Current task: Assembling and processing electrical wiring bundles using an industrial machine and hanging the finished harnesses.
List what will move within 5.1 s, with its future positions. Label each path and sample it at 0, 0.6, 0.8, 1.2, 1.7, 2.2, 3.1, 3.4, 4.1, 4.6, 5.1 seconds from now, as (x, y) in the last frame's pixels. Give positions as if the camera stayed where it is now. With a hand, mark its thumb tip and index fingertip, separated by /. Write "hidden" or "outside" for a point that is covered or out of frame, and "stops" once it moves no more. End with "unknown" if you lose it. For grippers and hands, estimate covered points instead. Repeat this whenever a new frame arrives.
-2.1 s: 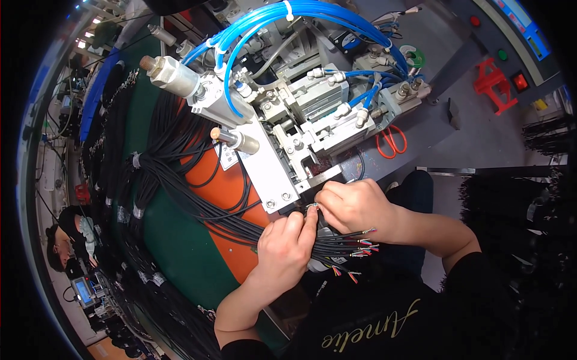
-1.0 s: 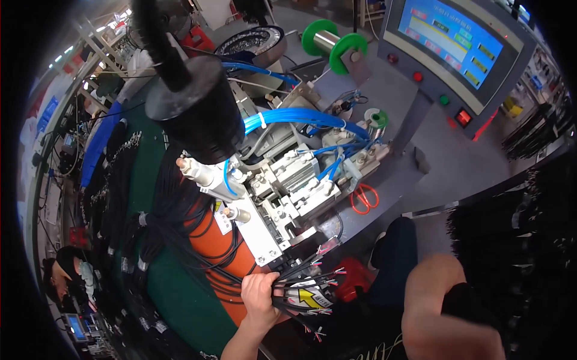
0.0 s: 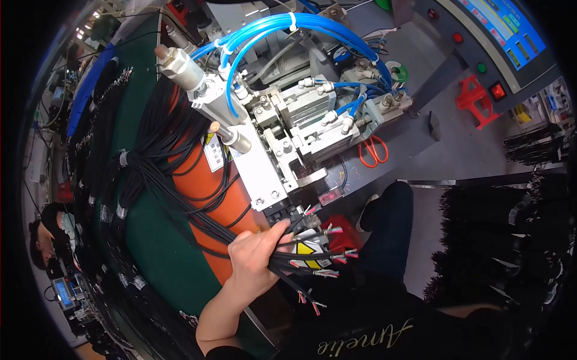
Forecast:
bundle of black cables: (176, 200) (175, 198) (182, 201) (196, 204) (188, 201) (174, 194) stops
left hand: (286, 238)/(284, 224) (295, 240)/(293, 225) (295, 238)/(294, 217) (295, 226)/(297, 213) (292, 225)/(286, 222) (294, 225)/(290, 218) (302, 234)/(298, 221) (303, 239)/(299, 222) (290, 243)/(293, 214) (294, 252)/(292, 215) (294, 238)/(299, 212)
right hand: (407, 286)/(407, 285) (308, 212)/(297, 205) (306, 204)/(295, 205) (301, 209)/(296, 211) (314, 225)/(301, 206) unknown

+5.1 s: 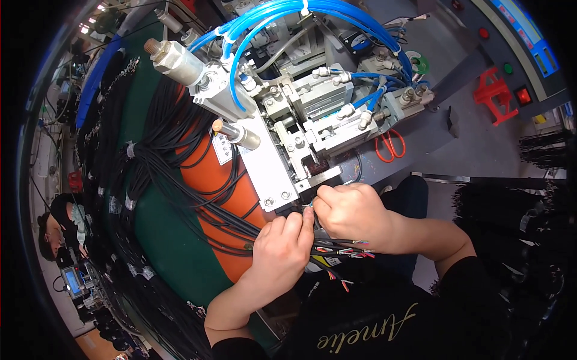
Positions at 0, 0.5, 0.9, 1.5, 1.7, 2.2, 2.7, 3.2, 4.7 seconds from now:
left hand: (304, 235)/(311, 209) (301, 234)/(311, 206) (296, 237)/(306, 209) (296, 244)/(298, 226) (303, 235)/(302, 219) (308, 229)/(303, 219) (310, 231)/(302, 223) (309, 237)/(307, 224) (294, 235)/(305, 209)
right hand: (325, 214)/(329, 210) (322, 206)/(325, 201) (320, 204)/(319, 198) (315, 230)/(308, 217) (322, 217)/(313, 210) (310, 229)/(302, 200) (320, 213)/(303, 210) (318, 214)/(320, 208) (319, 205)/(322, 201)

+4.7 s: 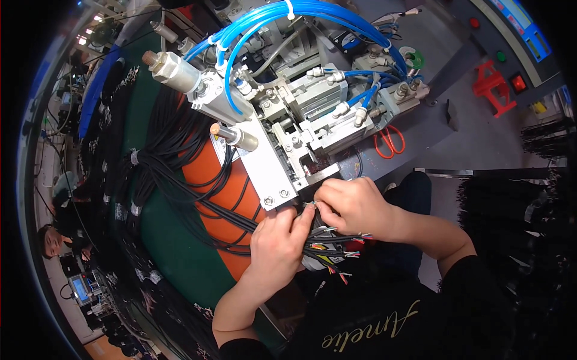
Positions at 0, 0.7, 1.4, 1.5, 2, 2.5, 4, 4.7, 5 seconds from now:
left hand: (297, 234)/(307, 208) (298, 239)/(293, 222) (308, 237)/(310, 216) (307, 237)/(313, 216) (317, 232)/(308, 218) (315, 231)/(303, 223) (302, 236)/(310, 206) (285, 237)/(292, 211) (292, 239)/(293, 219)
right hand: (320, 204)/(323, 200) (318, 231)/(305, 216) (322, 203)/(310, 210) (320, 202)/(310, 209) (317, 215)/(306, 211) (319, 214)/(305, 208) (329, 212)/(324, 204) (321, 202)/(320, 193) (314, 220)/(304, 211)

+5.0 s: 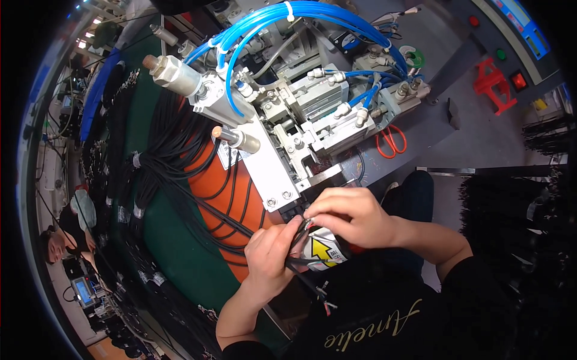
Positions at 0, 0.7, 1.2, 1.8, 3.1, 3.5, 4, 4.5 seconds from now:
left hand: (295, 240)/(296, 219) (315, 234)/(305, 221) (310, 231)/(304, 224) (310, 231)/(305, 228) (307, 234)/(313, 207) (283, 239)/(288, 216) (302, 241)/(301, 221) (312, 230)/(306, 221)
right hand: (317, 220)/(307, 211) (316, 224)/(301, 209) (317, 219)/(302, 213) (316, 218)/(305, 210) (324, 206)/(325, 199) (321, 205)/(326, 200) (316, 215)/(306, 203) (315, 227)/(303, 209)

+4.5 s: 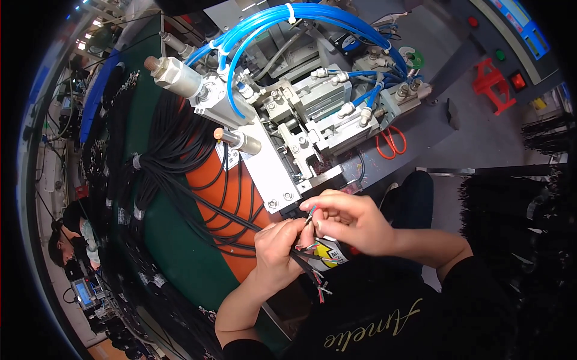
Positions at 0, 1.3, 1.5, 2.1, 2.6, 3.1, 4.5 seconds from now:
left hand: (312, 231)/(307, 222) (308, 239)/(307, 213) (308, 245)/(308, 210) (306, 239)/(314, 207) (303, 237)/(312, 207) (297, 239)/(305, 212) (312, 235)/(311, 221)
right hand: (316, 228)/(303, 210) (324, 213)/(332, 210) (325, 212)/(330, 207) (323, 211)/(333, 209) (324, 206)/(324, 199) (324, 206)/(325, 200) (317, 230)/(309, 220)

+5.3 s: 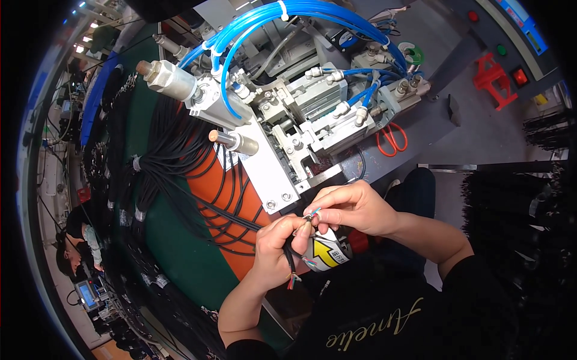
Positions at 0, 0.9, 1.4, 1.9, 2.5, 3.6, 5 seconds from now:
left hand: (309, 227)/(308, 227) (305, 237)/(309, 210) (305, 239)/(314, 211) (298, 235)/(309, 210) (294, 231)/(292, 220) (310, 223)/(304, 221) (304, 240)/(313, 210)
right hand: (321, 219)/(305, 215) (326, 210)/(329, 205) (326, 210)/(327, 204) (323, 204)/(325, 200) (307, 229)/(302, 221) (318, 222)/(306, 203) (324, 210)/(326, 205)

